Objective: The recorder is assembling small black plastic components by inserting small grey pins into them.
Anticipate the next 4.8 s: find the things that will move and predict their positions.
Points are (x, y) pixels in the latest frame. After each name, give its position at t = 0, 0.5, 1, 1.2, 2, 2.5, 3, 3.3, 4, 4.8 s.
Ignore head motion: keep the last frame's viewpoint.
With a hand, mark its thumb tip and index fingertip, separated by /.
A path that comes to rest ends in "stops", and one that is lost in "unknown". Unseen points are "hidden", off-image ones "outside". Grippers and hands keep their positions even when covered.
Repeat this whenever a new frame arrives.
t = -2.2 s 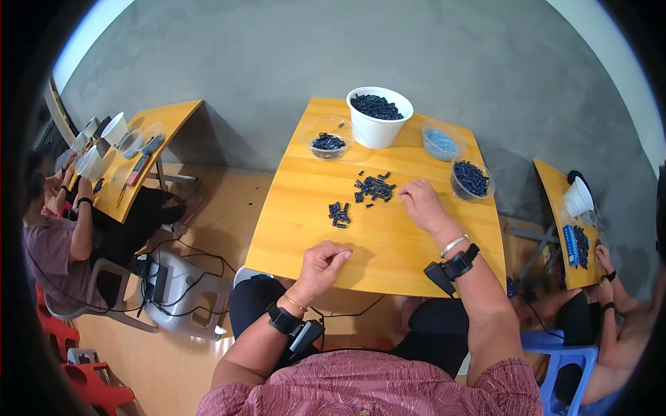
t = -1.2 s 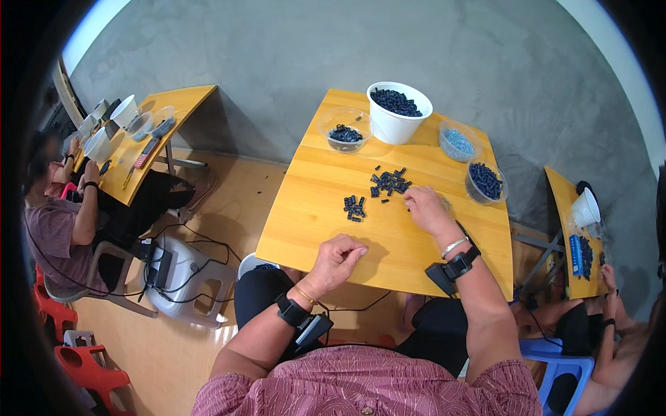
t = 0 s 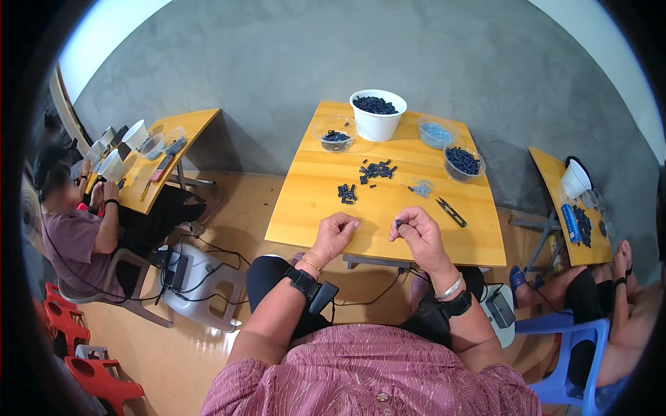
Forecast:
black plastic sleeve: (399, 224) (404, 237) (387, 242) (377, 233) (373, 220) (378, 226) (391, 234) (392, 233) (390, 231) (363, 228)
left hand: (355, 227)/(354, 228) (378, 235)/(380, 234) (384, 244)/(387, 244) (373, 238)/(376, 237) (367, 225)/(370, 224) (368, 231)/(375, 226) (382, 242)/(389, 235) (384, 240)/(389, 233) (382, 237)/(385, 235) (357, 232)/(359, 230)
right hand: (398, 228)/(396, 223) (408, 243)/(407, 236) (396, 250)/(393, 243) (409, 234)/(407, 229) (403, 189)/(403, 189) (400, 227)/(400, 224) (403, 235)/(401, 232) (400, 234)/(401, 230) (395, 243)/(397, 220) (411, 193)/(411, 190)

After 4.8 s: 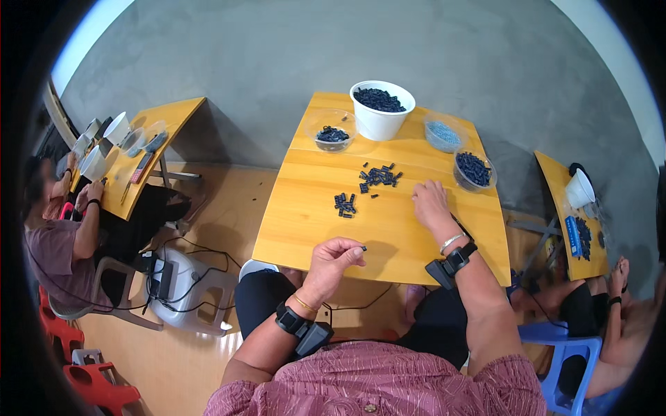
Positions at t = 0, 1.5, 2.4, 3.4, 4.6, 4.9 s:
black plastic sleeve: (363, 248) (388, 269) (391, 271) (382, 263) (385, 253) hidden
small black plastic plug: hidden (397, 271) (395, 272) (387, 263) (389, 252) hidden
left hand: (356, 253)/(359, 250) (379, 273)/(384, 266) (383, 275)/(387, 274) (374, 268)/(376, 266) (382, 258)/(381, 256) (379, 258)/(379, 258)
right hand: (414, 202)/(415, 198) (403, 265)/(402, 268) (402, 268)/(404, 271) (401, 262)/(393, 257) (395, 236)/(392, 233) (386, 225)/(382, 221)

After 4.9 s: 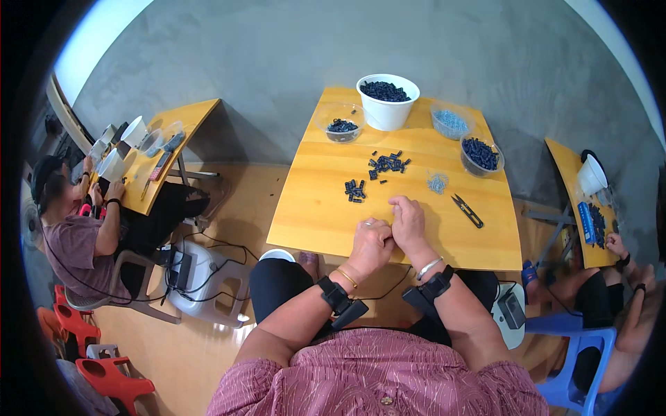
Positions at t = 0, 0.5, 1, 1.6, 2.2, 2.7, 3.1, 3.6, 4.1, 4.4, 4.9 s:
black plastic sleeve: hidden hidden hidden hidden (385, 201) (400, 206) (394, 207) (403, 202) hidden hidden hidden
left hand: (388, 240)/(389, 240) (389, 240)/(386, 241) (390, 242)/(387, 243) (390, 238)/(387, 239) (386, 203)/(388, 209) (391, 212)/(394, 214) (386, 212)/(390, 214) (387, 216)/(392, 217) (393, 219)/(398, 219) (393, 220)/(399, 220) (390, 216)/(396, 215)
right hand: (395, 209)/(391, 205) (393, 209)/(388, 205) (394, 210)/(390, 206) (395, 208)/(391, 205) (393, 212)/(392, 201) (407, 212)/(405, 207) (405, 211)/(401, 203) (408, 207)/(407, 201) (451, 159)/(451, 154) (414, 165)/(411, 161) (410, 186)/(408, 183)

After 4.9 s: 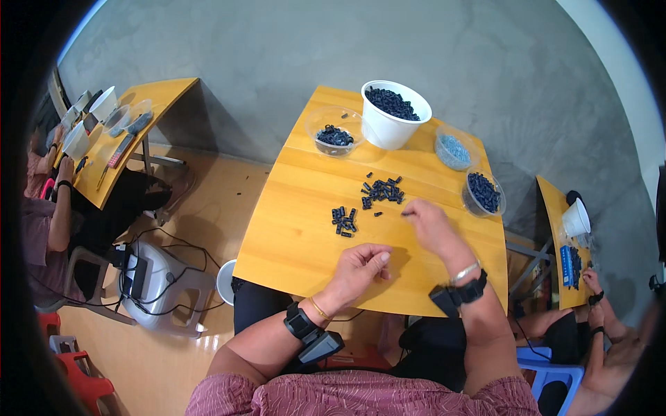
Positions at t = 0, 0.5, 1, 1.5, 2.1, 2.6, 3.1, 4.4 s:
black plastic sleeve: (405, 213) (386, 251) (385, 252) (382, 252) (386, 253) (385, 251) stops
left hand: (387, 259)/(393, 256) (379, 251)/(384, 253) (375, 250)/(382, 255) (372, 246)/(383, 257) (375, 252)/(385, 249) (376, 255)/(385, 250) (375, 254)/(385, 251) (371, 251)/(382, 250)
right hand: (408, 221)/(407, 217) (411, 210)/(410, 207) (412, 213)/(412, 211) (394, 253)/(391, 247) (397, 254)/(391, 247) (405, 246)/(400, 241) (404, 249)/(400, 242) (390, 254)/(390, 248)

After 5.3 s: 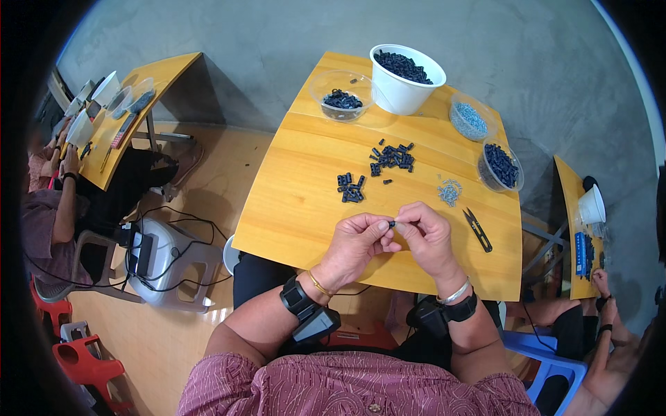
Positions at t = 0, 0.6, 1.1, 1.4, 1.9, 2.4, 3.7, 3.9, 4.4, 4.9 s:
black plastic sleeve: (391, 224) (390, 220) (388, 217) (388, 218) (389, 221) (392, 227) (390, 231) (393, 239) (396, 242) (395, 234)
small black plastic plug: (387, 181) (387, 181) (399, 191) (406, 197) (400, 220) (400, 227) (398, 238) (397, 239) (401, 241) hidden
left hand: (381, 224)/(390, 225) (379, 219)/(387, 220) (377, 217)/(387, 219) (377, 218)/(387, 220) (380, 220)/(391, 222) (380, 222)/(390, 228) (394, 237)/(395, 233) (393, 242)/(391, 237) (393, 245)/(392, 245) (390, 246)/(388, 249)
right hand: (399, 225)/(400, 223) (382, 238)/(385, 206) (389, 184)/(391, 177) (407, 201)/(407, 198) (408, 222)/(406, 216) (404, 227)/(405, 223) (400, 239)/(403, 237) (403, 243)/(403, 241) (408, 208)/(403, 202) (402, 211)/(395, 210)

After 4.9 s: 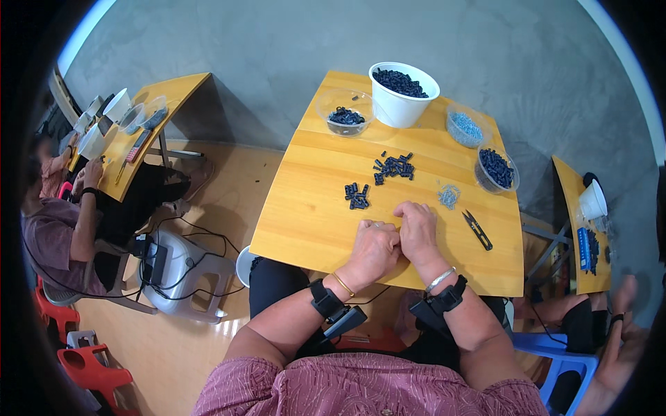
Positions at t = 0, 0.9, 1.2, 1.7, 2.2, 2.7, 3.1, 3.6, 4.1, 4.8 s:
black plastic sleeve: (399, 236) (396, 223) (384, 214) (395, 221) (394, 220) hidden hidden hidden hidden hidden
black plastic sleeve: hidden hidden hidden hidden hidden hidden hidden hidden (393, 189) (413, 192)
left hand: (394, 248)/(393, 251) (398, 235)/(392, 239) (386, 220)/(386, 227) (384, 218)/(388, 226) (381, 219)/(385, 229) (384, 227)/(389, 233) (401, 239)/(401, 244) stops
right hand: (405, 216)/(398, 215) (418, 207)/(413, 204) (397, 228)/(398, 220) (405, 224)/(405, 221) (403, 224)/(403, 215) (493, 174)/(494, 170) (412, 181)/(410, 179) (387, 183)/(380, 177) (396, 196)/(391, 187) (423, 195)/(420, 186)

